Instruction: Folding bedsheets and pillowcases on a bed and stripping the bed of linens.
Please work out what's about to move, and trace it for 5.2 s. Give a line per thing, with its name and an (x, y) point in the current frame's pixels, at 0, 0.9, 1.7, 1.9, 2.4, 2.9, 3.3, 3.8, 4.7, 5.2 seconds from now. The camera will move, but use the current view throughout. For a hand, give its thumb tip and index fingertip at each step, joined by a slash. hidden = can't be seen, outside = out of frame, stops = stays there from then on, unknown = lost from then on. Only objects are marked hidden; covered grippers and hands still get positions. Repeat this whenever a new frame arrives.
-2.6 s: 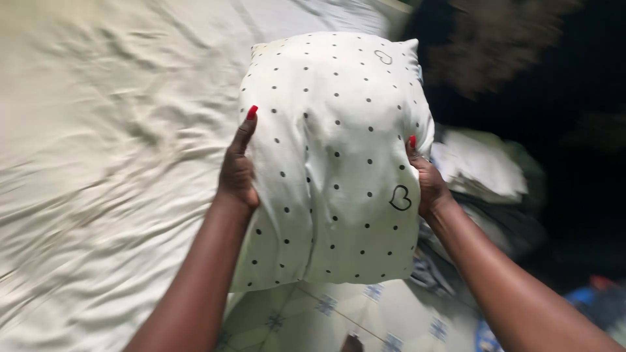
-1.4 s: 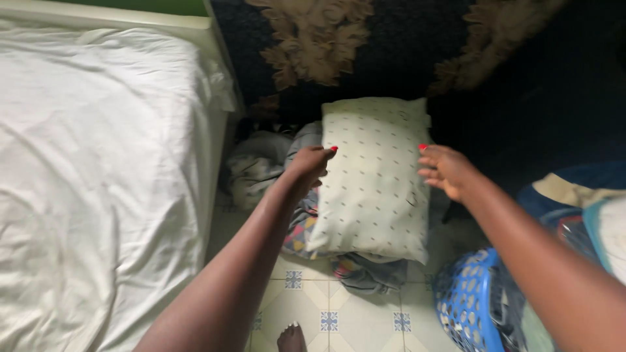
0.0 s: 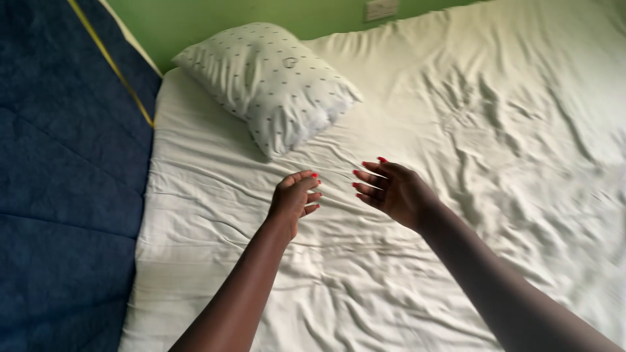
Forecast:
white polka-dot pillow with hearts: (268, 86) (273, 79) (279, 150) (276, 159) (295, 209) (398, 279) outside outside hidden hidden
left hand: (316, 181)/(314, 175) (230, 133)/(233, 139) (266, 158)/(237, 187) (252, 171)/(244, 185) (221, 176)/(230, 183) (370, 216)/(366, 209) outside outside outside outside
right hand: (380, 162)/(366, 164) (305, 121)/(312, 137) (360, 146)/(365, 146) (330, 145)/(365, 144) (350, 226)/(354, 227) (493, 347)/(485, 343) outside unknown

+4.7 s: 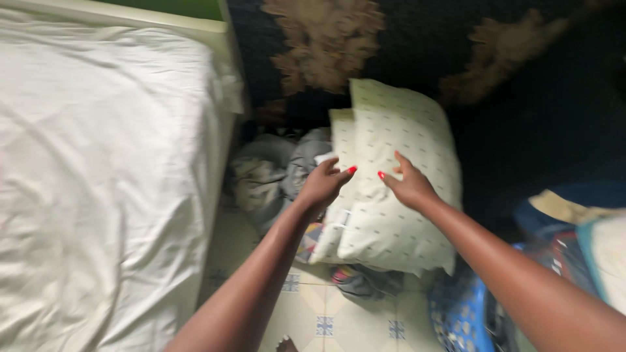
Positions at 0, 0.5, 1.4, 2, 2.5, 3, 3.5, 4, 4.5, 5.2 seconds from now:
white bedsheet: (98, 186) (98, 186) (98, 186) (98, 186) outside outside outside outside outside outside
left hand: (353, 171)/(333, 158) (153, 287)/(155, 273) outside outside outside outside outside outside outside outside
right hand: (381, 177)/(401, 152) (233, 244)/(229, 231) outside outside outside outside outside outside outside unknown

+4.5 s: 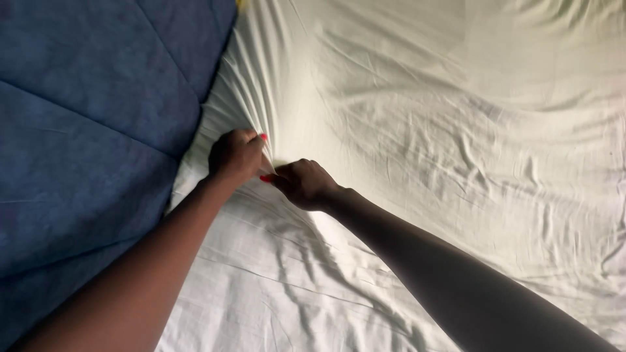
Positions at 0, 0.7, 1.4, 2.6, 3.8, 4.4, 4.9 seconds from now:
white bedsheet: (401, 186) (405, 190) (422, 173) (441, 220) (501, 278) (495, 265) (508, 264)
left hand: (259, 132)/(257, 148) (275, 179)/(271, 196) (266, 153)/(238, 137) (356, 194)/(322, 179) outside/(442, 321) (489, 196)/(487, 187) (567, 329)/(553, 322)
right hand: (267, 179)/(284, 192) (277, 109)/(290, 141) (297, 147)/(314, 161) (403, 285)/(400, 286) (476, 305)/(470, 295) (476, 330)/(477, 321) (580, 184)/outside

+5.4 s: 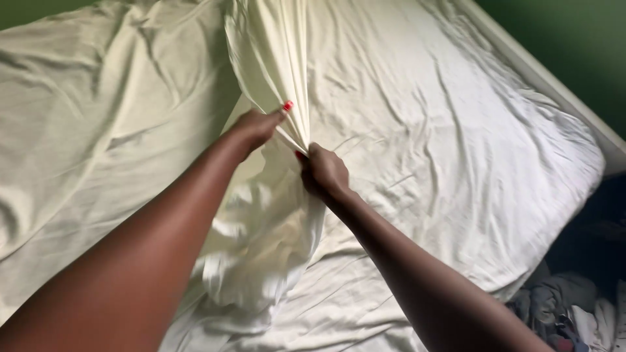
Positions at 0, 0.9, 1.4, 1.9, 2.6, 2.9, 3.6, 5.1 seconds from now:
white bedsheet: (352, 186) (375, 195) (370, 224) (372, 249) (378, 281) (391, 269) (394, 284) (144, 348)
left hand: (288, 112)/(276, 131) (346, 150)/(339, 153) (338, 211)/(305, 187) (359, 223)/(364, 221) (373, 223)/(358, 219) (366, 182)/(366, 182) (432, 266)/(442, 183) outside
right hand: (301, 158)/(307, 161) (298, 90)/(322, 84) (343, 248)/(342, 244) (400, 216)/(389, 217) (358, 251)/(336, 234) (424, 220)/(430, 195) (505, 232)/(493, 238) outside/(54, 347)

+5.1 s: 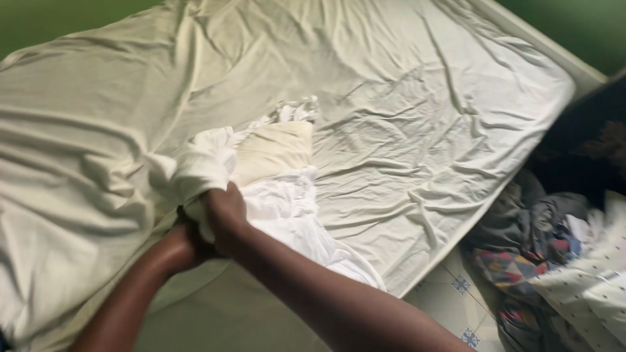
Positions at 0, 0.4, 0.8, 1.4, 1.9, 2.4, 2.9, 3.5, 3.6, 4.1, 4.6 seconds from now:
white bedsheet: (256, 191) (265, 200) (278, 207) (271, 204) (260, 207) (248, 221) (258, 220) (267, 226) (270, 225) (270, 219) (277, 227)
left hand: (231, 254)/(217, 221) (282, 225)/(244, 216) (279, 205)/(274, 220) (242, 155)/(236, 174) (286, 272)/(255, 266) (268, 302)/(267, 314) outside/(250, 346) (260, 343)/(277, 339) (271, 325)/(282, 330) (223, 310)/(256, 325) (210, 316)/(228, 319)
right hand: (209, 183)/(210, 183) (238, 177)/(245, 174) (308, 233)/(322, 209) (294, 245)/(293, 241) (261, 205)/(271, 223) (224, 227)/(247, 240) (241, 266)/(232, 248) (293, 299)/(276, 305) (281, 281)/(267, 289) (303, 263)/(281, 271) (250, 273)/(229, 262)

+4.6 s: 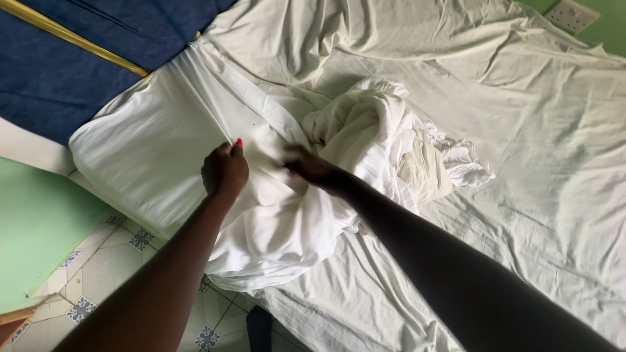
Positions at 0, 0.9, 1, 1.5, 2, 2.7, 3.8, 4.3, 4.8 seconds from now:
white bedsheet: (323, 181) (325, 189) (324, 186) (358, 177) (369, 180) (352, 165) outside outside outside
left hand: (238, 146)/(237, 162) (228, 206)/(213, 197) (220, 212)/(214, 211) (370, 148)/(352, 150) (378, 183)/(365, 169) (341, 132)/(309, 113) (462, 330)/(431, 316) outside outside
right hand: (278, 163)/(283, 147) (256, 180)/(257, 183) (266, 184)/(259, 177) (400, 126)/(393, 126) (453, 178)/(439, 177) (395, 158)/(412, 173) outside outside outside

